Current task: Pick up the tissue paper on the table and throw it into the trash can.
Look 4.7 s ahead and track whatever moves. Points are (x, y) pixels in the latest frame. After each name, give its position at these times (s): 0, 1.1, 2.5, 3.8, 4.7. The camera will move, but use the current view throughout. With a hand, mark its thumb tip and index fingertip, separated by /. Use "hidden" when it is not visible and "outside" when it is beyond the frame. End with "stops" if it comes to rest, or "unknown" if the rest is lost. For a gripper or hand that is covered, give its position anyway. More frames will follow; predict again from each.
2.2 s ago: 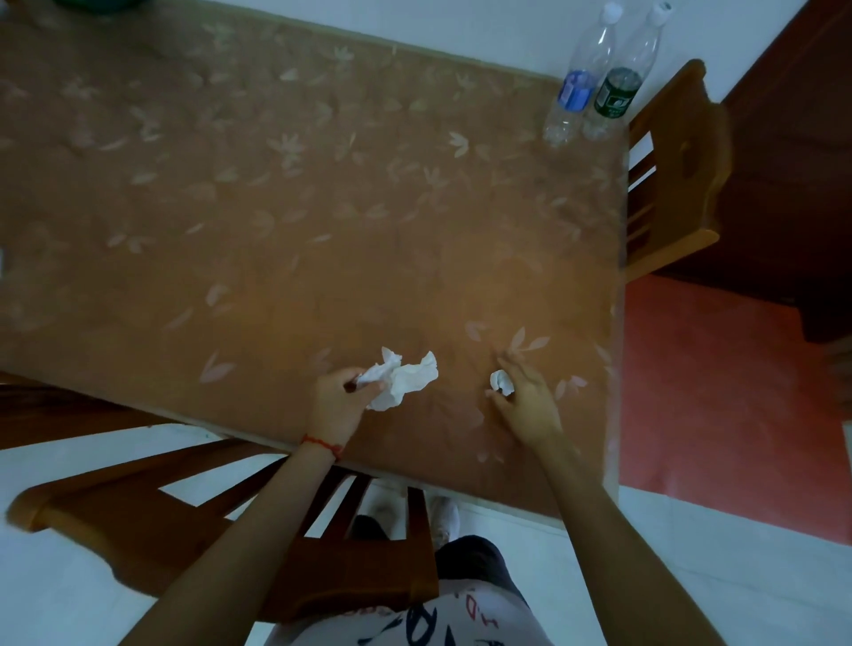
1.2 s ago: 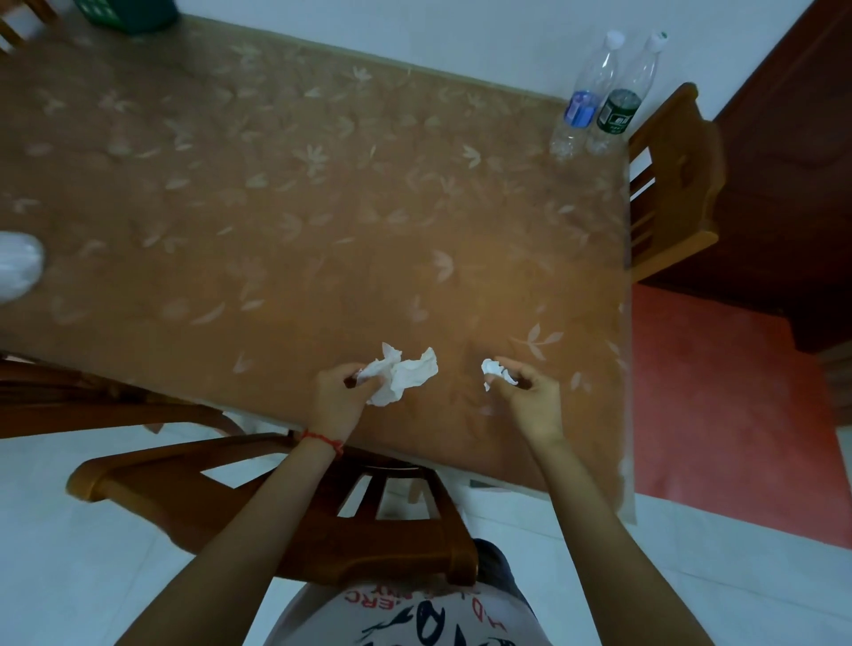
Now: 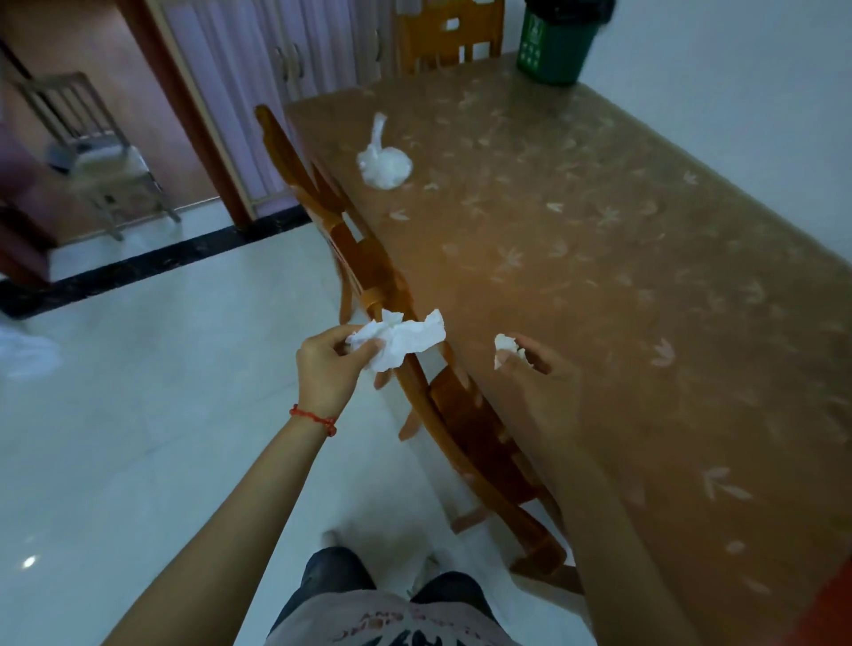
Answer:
large crumpled white tissue: (398, 338) (49, 352) (58, 98) (211, 6) outside
small white tissue ball: (507, 350) (164, 304) (123, 84) (230, 16) outside
left hand: (378, 336)/(371, 330) (23, 362)/(25, 363) (39, 95)/(38, 95) (203, 3)/(201, 6) outside
right hand: (499, 346)/(504, 334) (154, 309)/(161, 297) (117, 83)/(118, 79) (225, 16)/(230, 12) outside

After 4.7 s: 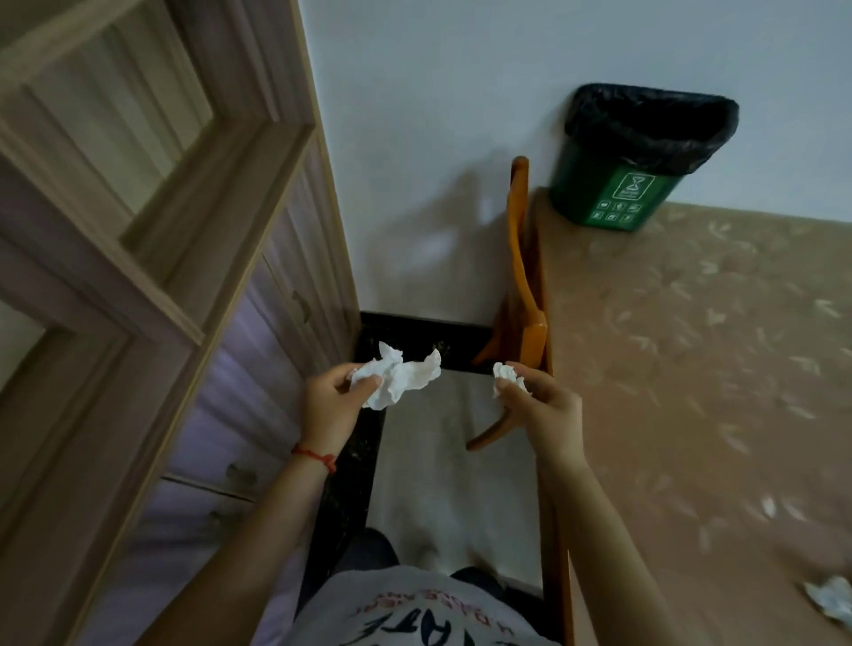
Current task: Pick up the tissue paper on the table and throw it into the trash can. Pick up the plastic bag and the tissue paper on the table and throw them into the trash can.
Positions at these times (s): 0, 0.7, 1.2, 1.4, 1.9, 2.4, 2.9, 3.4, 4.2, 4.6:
large crumpled white tissue: (397, 374) (406, 195) (429, 149) (458, 139) (537, 130) (577, 105) (591, 96) (628, 82) hidden hidden
small white tissue ball: (507, 377) (478, 204) (486, 159) (512, 151) (581, 162) (613, 134) (666, 99) hidden hidden hidden
left hand: (376, 377)/(379, 374) (392, 199)/(388, 193) (418, 144)/(415, 151) (445, 140)/(445, 136) (529, 125)/(522, 128) (569, 101)/(568, 100) (585, 92)/(587, 88) (620, 80)/(617, 77) (650, 95)/(662, 91) (657, 168)/(690, 158)
right hand: (500, 380)/(500, 367) (471, 202)/(475, 194) (479, 155)/(484, 152) (505, 148)/(510, 143) (574, 162)/(581, 155) (609, 131)/(618, 130) (663, 91)/(674, 95) (660, 99)/(676, 106) (655, 144)/(672, 153) (656, 209)/(689, 229)

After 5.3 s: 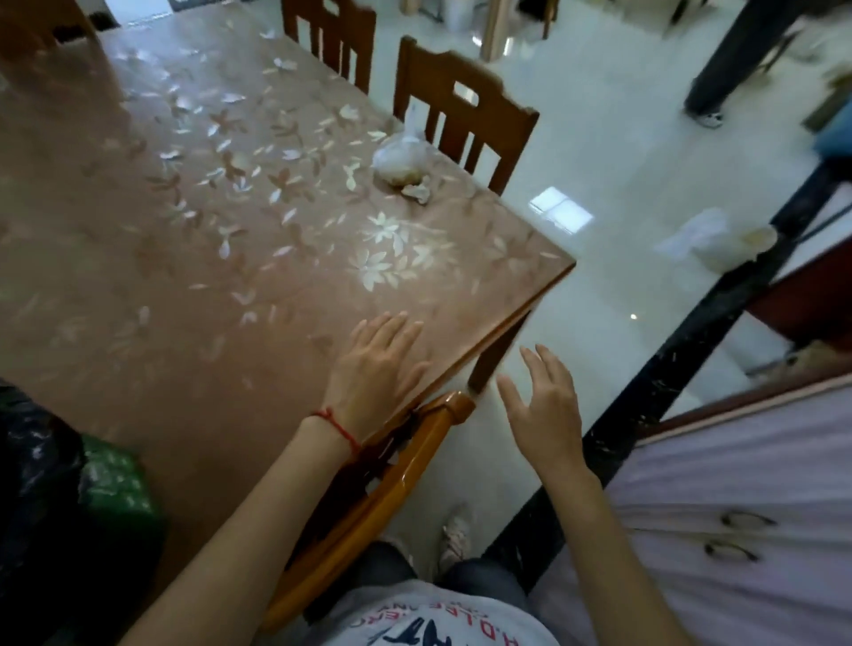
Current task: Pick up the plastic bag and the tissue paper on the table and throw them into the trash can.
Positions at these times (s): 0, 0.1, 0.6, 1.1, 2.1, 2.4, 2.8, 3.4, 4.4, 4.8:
left hand: (423, 363)/(414, 326) (460, 363)/(453, 326) (611, 389)/(614, 347) (692, 352)/(692, 317) (737, 202)/(739, 181) (777, 160)/(754, 154) (741, 147)/(728, 132) (663, 61)/(626, 90) (550, 13)/(524, 47) outside/(471, 25)
right hand: (498, 374)/(522, 346) (536, 387)/(562, 363) (695, 450)/(727, 438) (771, 421)/(801, 416) (827, 226)/(846, 225) outside (816, 150)/(824, 145) (698, 87)/(698, 78) (573, 14)/(562, 9) outside

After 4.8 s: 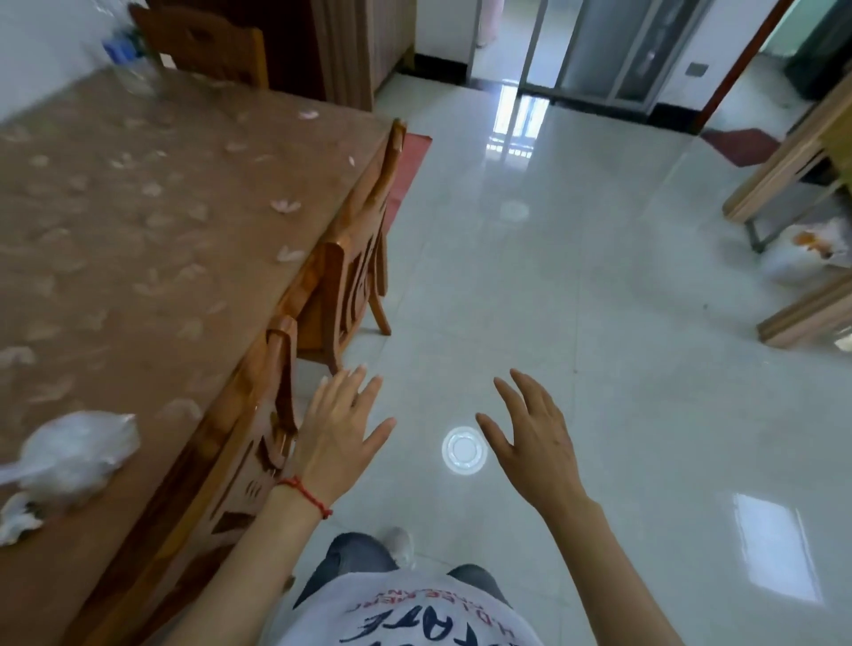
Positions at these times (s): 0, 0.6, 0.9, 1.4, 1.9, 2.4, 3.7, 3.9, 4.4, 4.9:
knotted translucent plastic bag: (76, 454) (76, 454) (76, 454) (76, 454) (76, 454) (66, 459) (69, 421) (81, 417) (74, 427) (4, 480)
small twisted white tissue scrap: (17, 518) (17, 518) (17, 518) (17, 518) (17, 518) (17, 518) (12, 517) (26, 510) outside outside
left hand: (398, 406)/(372, 387) (284, 378)/(253, 388) (241, 425)/(197, 444) (94, 495)/(43, 515) outside outside (13, 511)/outside (30, 509)/outside outside outside
right hand: (480, 416)/(497, 378) (359, 337)/(357, 306) (306, 359)/(290, 331) (175, 400)/(156, 372) (41, 434)/(32, 403) (72, 477)/(45, 447) (50, 404)/(53, 405) (62, 401)/(64, 402) (51, 411)/(54, 411) outside

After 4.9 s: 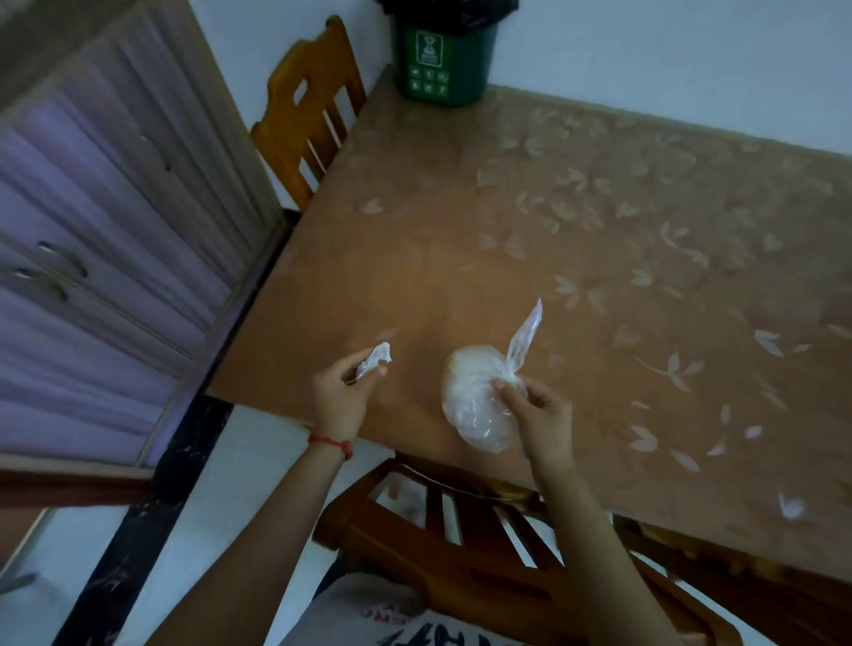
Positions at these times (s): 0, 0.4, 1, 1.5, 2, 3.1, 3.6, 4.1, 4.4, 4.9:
knotted translucent plastic bag: (481, 396) (396, 414) (99, 621) outside outside (35, 295) (124, 186) (182, 90) (202, 41) outside
small twisted white tissue scrap: (374, 360) (262, 431) outside outside outside outside (86, 169) (149, 73) (179, 25) outside
left hand: (383, 368)/(376, 346) (275, 435)/(257, 417) outside outside outside outside (74, 166)/(79, 156) (139, 67)/(142, 58) (169, 20)/(172, 11) outside
right hand: (494, 381)/(493, 386) (406, 392)/(419, 418) (89, 598)/(95, 605) outside outside (28, 277)/(27, 282) (124, 168)/(114, 171) (181, 66)/(180, 76) (203, 17)/(199, 25) outside

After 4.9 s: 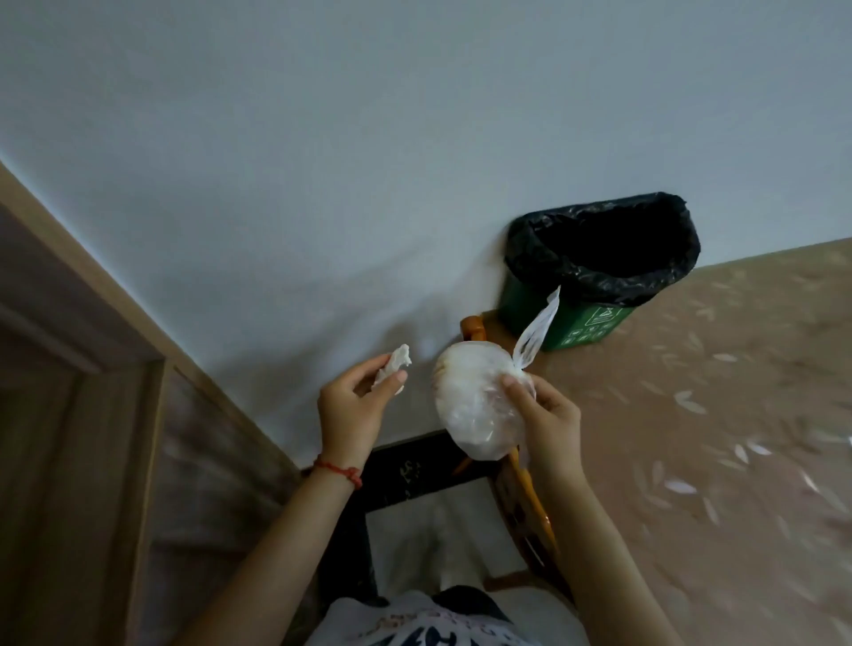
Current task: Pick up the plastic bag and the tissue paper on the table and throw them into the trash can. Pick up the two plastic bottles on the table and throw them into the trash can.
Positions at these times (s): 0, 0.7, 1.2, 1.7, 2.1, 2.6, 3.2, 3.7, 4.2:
knotted translucent plastic bag: (481, 397) (607, 338) (632, 272) (623, 230) hidden hidden hidden hidden hidden
small twisted white tissue scrap: (393, 365) (528, 286) (540, 244) (544, 237) (600, 219) hidden hidden hidden hidden
left hand: (401, 374)/(391, 351) (533, 294)/(531, 276) (546, 253)/(549, 232) (549, 244)/(551, 222) (604, 224)/(605, 214) (623, 223)/(621, 215) (642, 377)/(657, 355) (706, 581)/(754, 566) outside
right hand: (499, 377)/(492, 382) (634, 330)/(620, 334) (665, 258)/(649, 272) (661, 207)/(665, 217) (685, 269)/(679, 273) (686, 307)/(679, 307) (679, 442)/(719, 450) outside outside

